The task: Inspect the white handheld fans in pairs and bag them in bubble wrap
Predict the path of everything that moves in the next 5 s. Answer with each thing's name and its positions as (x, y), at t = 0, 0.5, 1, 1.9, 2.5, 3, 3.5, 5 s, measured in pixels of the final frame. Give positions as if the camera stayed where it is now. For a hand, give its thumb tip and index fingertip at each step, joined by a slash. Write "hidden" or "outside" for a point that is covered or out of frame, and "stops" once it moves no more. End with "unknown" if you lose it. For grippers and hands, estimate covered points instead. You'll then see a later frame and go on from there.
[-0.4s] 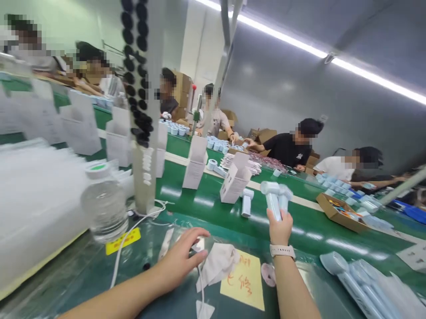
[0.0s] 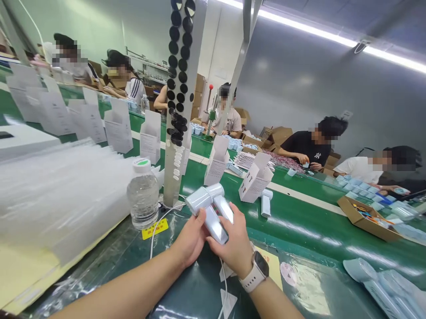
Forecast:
pale blue-white handheld fan: (208, 214) (212, 226) (202, 212) (200, 215) (203, 220) (198, 219) (202, 219) (223, 260)
pale blue-white handheld fan: (220, 202) (223, 223) (217, 212) (216, 213) (217, 216) (215, 216) (218, 216) (241, 270)
pale blue-white handheld fan: (266, 202) (268, 202) (265, 221) (203, 220) stops
white charging cable: (152, 244) (152, 244) (152, 244) outside outside outside outside outside
white wiping cloth: (241, 254) (241, 254) (241, 254) (241, 254) (241, 254) (241, 254) (241, 254) (249, 232)
left hand: (207, 209)/(216, 207) (212, 210)/(220, 220) (194, 194)/(211, 208) (185, 202)/(208, 218) (188, 209)/(210, 226) (183, 202)/(205, 222) (189, 209)/(210, 221) (218, 229)/(229, 267)
right hand: (208, 241)/(213, 223) (258, 207)/(259, 207) (282, 235)/(270, 234) (208, 283)/(208, 281) (207, 269)/(208, 287) (214, 260)/(209, 279) (218, 257)/(215, 278) (253, 226)/(239, 235)

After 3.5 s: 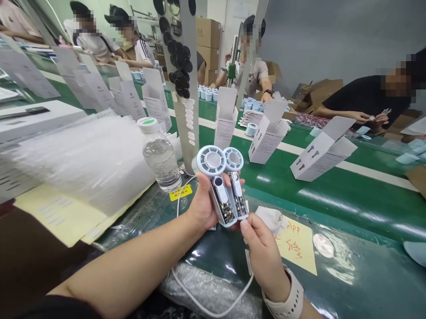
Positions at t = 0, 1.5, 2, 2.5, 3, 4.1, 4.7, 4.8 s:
pale blue-white handheld fan: (218, 184) (243, 225) (244, 253) (246, 248) (256, 222) (244, 195) stops
pale blue-white handheld fan: (236, 182) (262, 239) (264, 265) (265, 258) (267, 190) (273, 204) (276, 208) (276, 209)
white wiping cloth: (270, 220) (273, 199) (279, 222) (274, 212) (260, 254) (260, 199) (259, 201) (259, 202)
left hand: (200, 173)/(228, 187) (237, 195)/(249, 232) (256, 216)/(257, 263) (260, 218)/(255, 254) (259, 247)/(261, 221) (252, 218)/(256, 194) (254, 207)/(250, 205) (255, 204)/(250, 201)
right hand: (238, 222)/(235, 239) (280, 195)/(261, 202) (285, 219)/(257, 204) (275, 202)/(258, 209) (255, 225)/(251, 201) (264, 215)/(261, 202) (272, 213)/(264, 210) (271, 211)/(264, 209)

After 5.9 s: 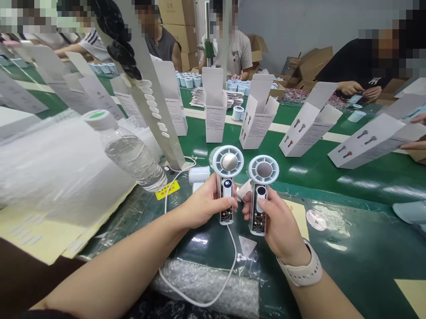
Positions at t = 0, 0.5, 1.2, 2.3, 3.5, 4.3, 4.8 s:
pale blue-white handheld fan: (227, 183) (229, 184) (220, 166) (231, 196) (239, 190) (232, 221) (206, 207)
pale blue-white handheld fan: (261, 194) (264, 193) (256, 182) (268, 201) (270, 198) (280, 222) (359, 247)
white wiping cloth: (244, 190) (248, 192) (255, 208) (250, 194) hidden (249, 184) (259, 200)
left hand: (241, 200)/(232, 188) (242, 202)/(233, 186) (227, 184)/(215, 169) (240, 205)/(241, 199) (239, 193)/(235, 185) (241, 221)/(251, 206) unknown
right hand: (255, 197)/(250, 195) (264, 189)/(256, 198) (250, 191)/(251, 186) (274, 190)/(257, 202) (275, 187)/(264, 183) (247, 227)/(258, 185) (305, 230)/(304, 203)

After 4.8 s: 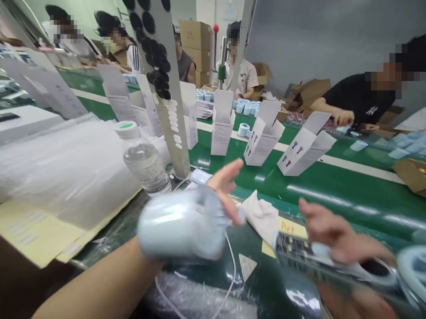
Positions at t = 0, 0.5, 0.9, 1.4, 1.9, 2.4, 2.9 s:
pale blue-white handheld fan: (217, 216) (188, 194) (232, 219) (241, 220) (382, 218) hidden hidden
pale blue-white handheld fan: (366, 270) (371, 242) (261, 219) (230, 229) (407, 223) hidden hidden
pale blue-white handheld fan: (200, 178) (200, 178) (200, 178) (200, 178) (220, 182) (223, 179) (216, 185)
right hand: (312, 249)/(311, 221) (322, 227)/(320, 212) (264, 203)/(259, 199) (234, 224)/(238, 202) (372, 230)/(405, 217) (338, 222)/(334, 221) (228, 228)/(230, 228)

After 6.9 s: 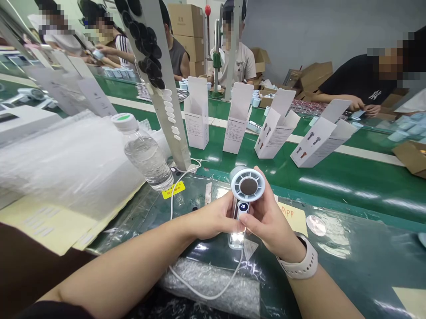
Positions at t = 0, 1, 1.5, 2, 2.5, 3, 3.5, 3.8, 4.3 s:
pale blue-white handheld fan: (244, 202) (278, 198) (322, 218) (393, 251) (257, 204) (249, 214) (251, 216) (249, 214) (259, 196)
left hand: (254, 231)/(251, 207) (244, 199)/(241, 175) (228, 179)/(230, 174) (236, 190)/(235, 183) (240, 194)/(238, 184) (243, 197)/(245, 180) (244, 199)/(245, 183) (240, 200)/(244, 184) (233, 192)/(232, 179)
right hand: (238, 213)/(253, 169) (254, 205)/(268, 182) unknown

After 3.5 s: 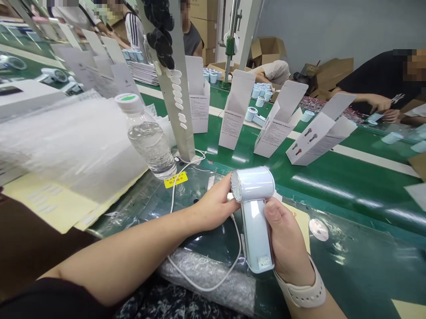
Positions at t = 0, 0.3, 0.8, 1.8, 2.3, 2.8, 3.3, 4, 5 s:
pale blue-white handheld fan: (255, 215) (253, 213) (263, 194) (253, 226) (253, 235) (246, 236) (238, 239) (243, 223) (237, 216)
small white sticker: hidden hidden hidden hidden (42, 218) (120, 229) (226, 245) hidden hidden
clear bubble wrap bag: hidden hidden hidden hidden hidden hidden hidden (62, 152) (176, 213)
left hand: (248, 197)/(251, 179) (243, 197)/(249, 181) (236, 188)/(237, 174) (44, 226)/(59, 217) (47, 221)/(54, 222) unknown
right hand: (265, 199)/(250, 202) (263, 194)/(247, 200) (252, 205)/(254, 200) (269, 242)/(237, 214) (269, 254)/(234, 217) (259, 257)/(226, 220) (247, 255)/(221, 228) (229, 232)/(229, 212) (227, 222)/(232, 206)

